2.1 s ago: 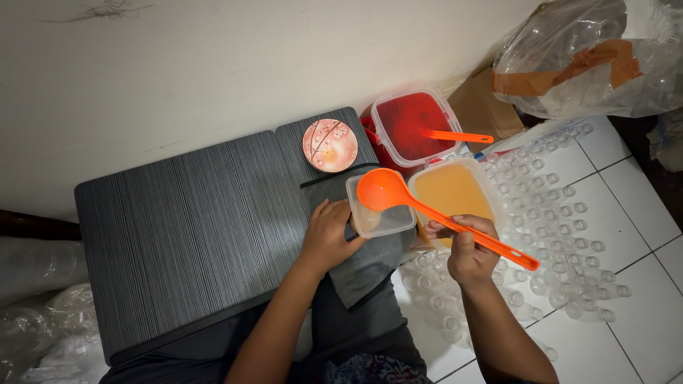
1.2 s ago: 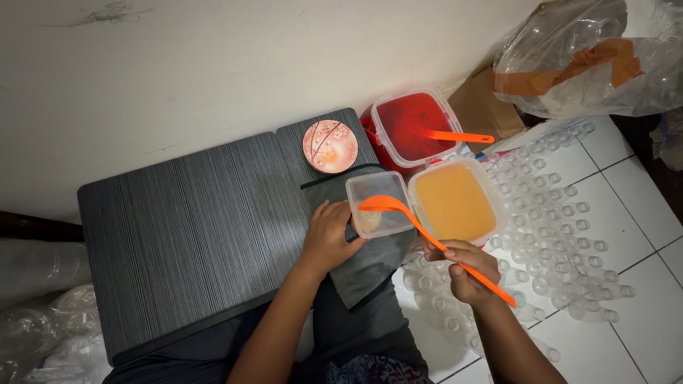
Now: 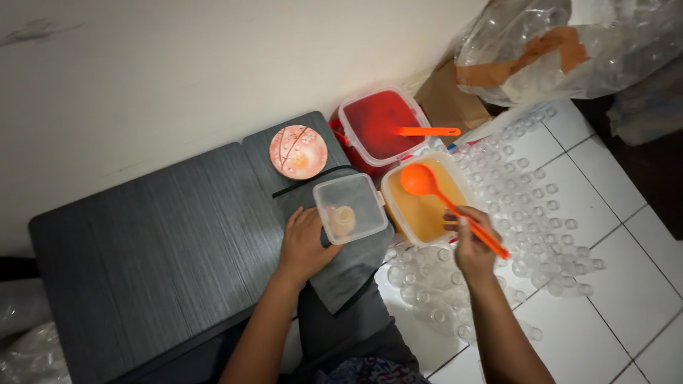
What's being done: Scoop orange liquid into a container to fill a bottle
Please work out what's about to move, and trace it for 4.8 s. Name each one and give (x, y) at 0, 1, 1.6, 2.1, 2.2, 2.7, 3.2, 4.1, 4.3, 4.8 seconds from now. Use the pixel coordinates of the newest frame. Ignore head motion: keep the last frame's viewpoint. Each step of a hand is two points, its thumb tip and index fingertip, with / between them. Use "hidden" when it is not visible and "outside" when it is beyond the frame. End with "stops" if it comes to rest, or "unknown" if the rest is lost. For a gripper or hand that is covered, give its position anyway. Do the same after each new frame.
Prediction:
orange plastic ladle: (448, 204) (436, 206) (451, 202) (450, 201) (437, 205) (409, 212) (402, 211) (400, 230) (400, 237) (459, 202)
right hand: (463, 216)/(459, 208) (449, 214)/(445, 206) (473, 210)/(464, 204) (491, 214)/(471, 202) (477, 216)/(459, 204) (436, 225)/(426, 216) (430, 226)/(421, 214) (420, 253)/(412, 244) (414, 264)/(411, 257) (482, 229)/(478, 218)

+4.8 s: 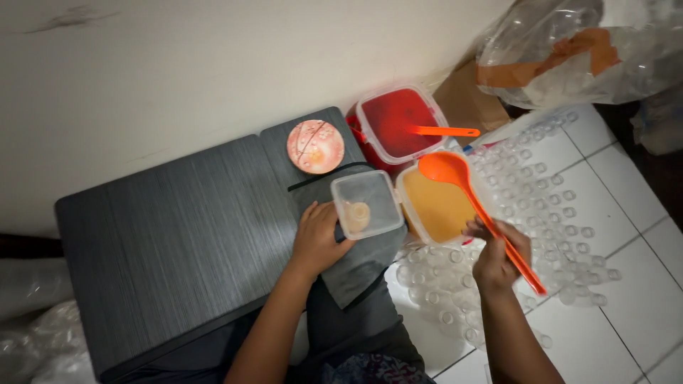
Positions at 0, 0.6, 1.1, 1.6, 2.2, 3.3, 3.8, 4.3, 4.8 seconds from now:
orange plastic ladle: (477, 206) (446, 212) (447, 210) (466, 205) (480, 196) (421, 215) (416, 236) (452, 221) (451, 210)
right hand: (499, 233)/(496, 222) (445, 219)/(446, 213) (452, 216)/(450, 210) (487, 211)/(479, 205) (532, 213)/(508, 198) (449, 236)/(440, 223) (433, 266)/(428, 257) (481, 266)/(466, 251) (452, 221)/(455, 215)

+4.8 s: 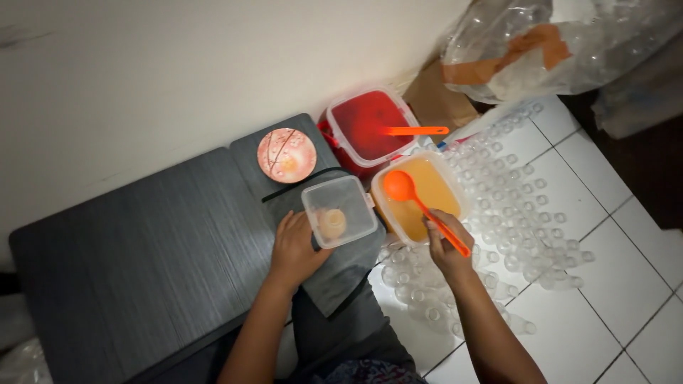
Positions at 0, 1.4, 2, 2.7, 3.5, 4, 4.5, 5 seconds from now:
orange plastic ladle: (425, 209) (445, 197) (415, 206) (393, 213) (392, 238) (446, 217) (424, 210) (427, 203)
right hand: (427, 220)/(429, 213) (470, 202)/(460, 195) (455, 217)/(436, 200) (424, 227)/(413, 212) (410, 265)/(405, 259) (478, 244)/(469, 232) (426, 217)/(425, 213) (446, 204)/(439, 203)

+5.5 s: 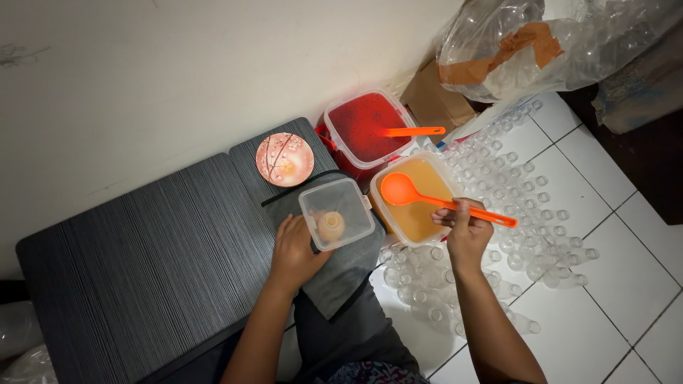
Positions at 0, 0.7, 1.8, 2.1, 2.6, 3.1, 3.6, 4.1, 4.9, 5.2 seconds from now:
orange plastic ladle: (439, 202) (429, 198) (388, 211) (389, 216) (388, 229) (399, 226) (441, 190) (421, 208) (447, 195) (448, 186)
right hand: (466, 201)/(455, 200) (482, 199)/(460, 194) (426, 217)/(413, 209) (424, 223)/(413, 216) (415, 255)/(408, 245) (442, 260)/(425, 247) (467, 198)/(459, 193) (428, 216)/(423, 213) (486, 202)/(470, 196) (516, 202)/(488, 187)

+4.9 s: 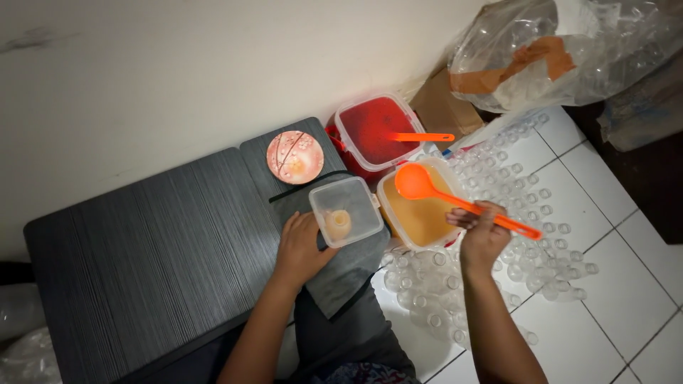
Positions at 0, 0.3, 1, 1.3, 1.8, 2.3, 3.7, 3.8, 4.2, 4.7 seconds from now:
orange plastic ladle: (457, 201) (459, 190) (394, 226) (390, 244) (381, 142) (326, 138) stops
clear square plastic funnel: (346, 212) (346, 212) (348, 209) (346, 210) (342, 206) (343, 208) (329, 148) (312, 152) (311, 154) (296, 156)
small clear plastic bottle: (337, 225) (333, 225) (330, 226) (328, 227) (326, 223) (327, 224) (316, 228) (316, 228) (312, 230) (307, 234)
left hand: (343, 243)/(328, 214) (342, 243)/(326, 213) (341, 242)/(326, 213) (340, 243)/(326, 214) (338, 238)/(323, 213) (338, 240)/(322, 214) (334, 238)/(317, 209) (334, 238)/(316, 209) (332, 239)/(317, 209) (329, 241)/(312, 207)
right hand: (495, 209)/(479, 203) (527, 209)/(498, 194) (426, 257)/(417, 235) (413, 285)/(406, 268) (414, 138)/(402, 138) (338, 119)/(331, 128) (355, 145)/(352, 154) (338, 148)/(335, 158) (331, 155)/(327, 163) (350, 205)/(355, 180)

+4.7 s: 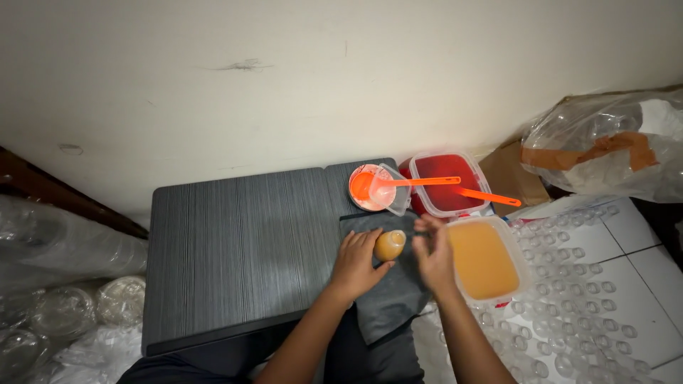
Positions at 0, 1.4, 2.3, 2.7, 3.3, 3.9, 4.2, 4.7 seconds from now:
small clear plastic bottle: (388, 245) (130, 194) (135, 180) (133, 184) (133, 184) (133, 184) hidden hidden
left hand: (389, 264)/(381, 231) (153, 207)/(151, 194) (169, 213)/(157, 192) (171, 213)/(156, 192) (167, 222)/(152, 201) (374, 291)/(382, 273) (476, 344)/(481, 338) (512, 340)/(532, 324)
right hand: (417, 236)/(425, 216) (174, 219)/(182, 182) (184, 198)/(193, 192) (183, 197)/(189, 190) (196, 200)/(196, 190) (401, 249)/(402, 219) (538, 328)/(539, 322) (571, 359)/(570, 338)

